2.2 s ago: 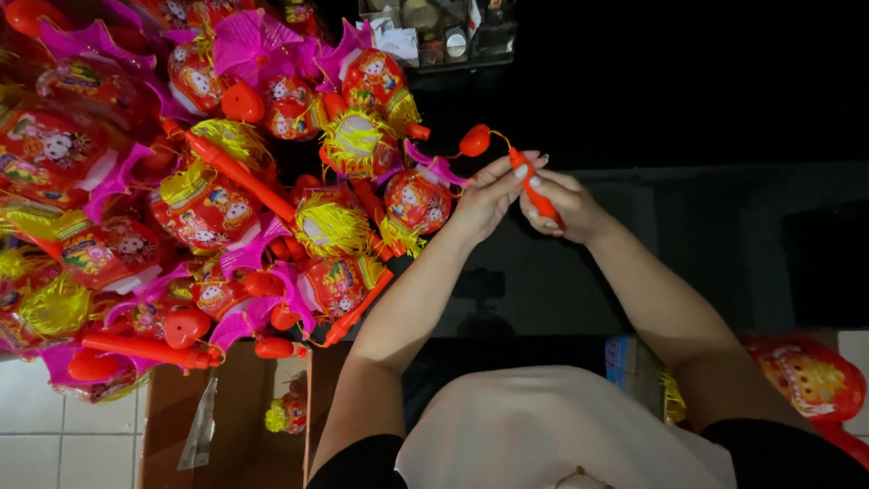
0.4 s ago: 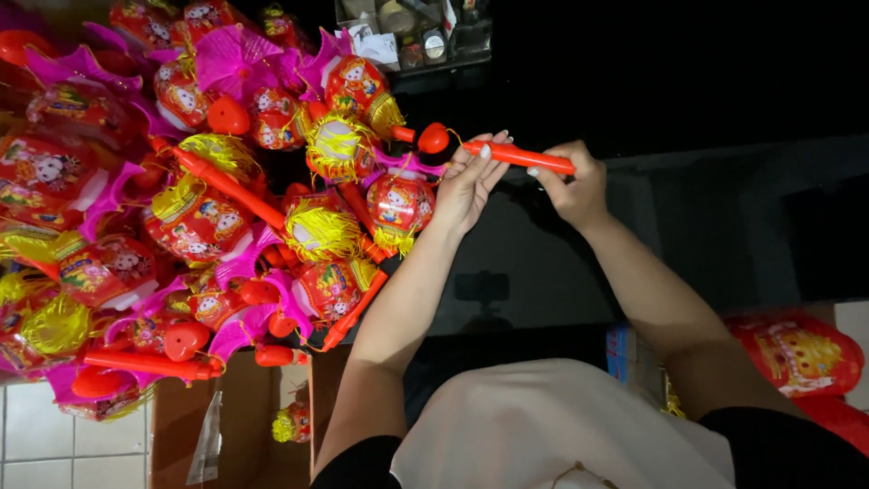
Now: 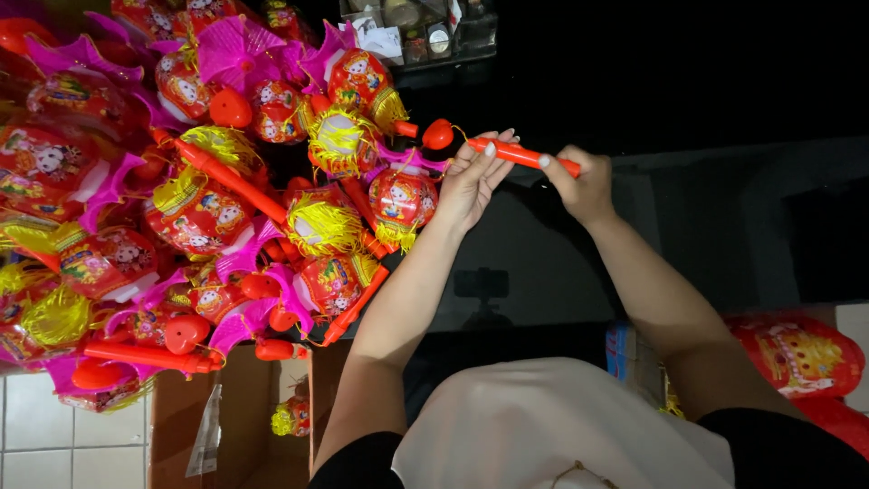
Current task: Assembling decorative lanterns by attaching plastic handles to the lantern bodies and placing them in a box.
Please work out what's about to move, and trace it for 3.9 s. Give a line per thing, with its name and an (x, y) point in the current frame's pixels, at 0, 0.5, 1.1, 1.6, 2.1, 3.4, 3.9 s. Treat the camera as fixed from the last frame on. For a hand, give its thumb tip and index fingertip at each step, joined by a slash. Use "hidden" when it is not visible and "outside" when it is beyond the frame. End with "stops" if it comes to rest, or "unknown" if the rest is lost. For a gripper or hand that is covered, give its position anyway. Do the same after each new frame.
red plastic handle tube: (532, 159) (531, 159) (530, 158) (528, 161) (532, 157) (571, 145) (541, 162)
left hand: (493, 146)/(497, 132) (494, 145)/(499, 130) (492, 144)/(497, 132) (488, 142)/(494, 132) (487, 141)/(498, 128) (508, 152)/(533, 166) (497, 145)/(518, 147)
right hand: (542, 159)/(554, 175) (544, 153)/(555, 173) (537, 159)/(551, 170) (529, 169)/(544, 157) (534, 162)/(548, 162) (597, 122)/(576, 129) (510, 178)/(522, 160)

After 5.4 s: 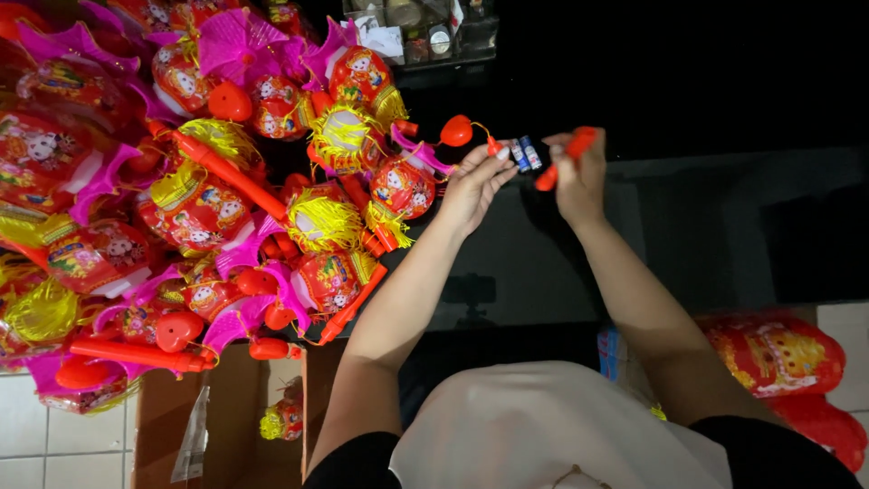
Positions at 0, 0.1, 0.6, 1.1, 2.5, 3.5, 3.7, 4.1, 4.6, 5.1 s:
red plastic handle tube: (566, 159) (569, 161) (518, 186) (528, 181) (525, 167) (522, 175) (520, 168) (523, 167) (518, 173) (526, 173)
left hand: (504, 154)/(507, 146) (507, 158)/(511, 148) (488, 150)/(498, 143) (493, 152)/(500, 136) (494, 148)/(497, 132) stops
right hand: (562, 147)/(561, 138) (570, 151)/(555, 146) (514, 189)/(509, 187) (520, 182)/(526, 171) (522, 180)/(532, 170) (534, 169)/(526, 195) (527, 172)/(524, 193) (522, 181)/(528, 172) (527, 173)/(522, 189) (520, 180)/(531, 163)

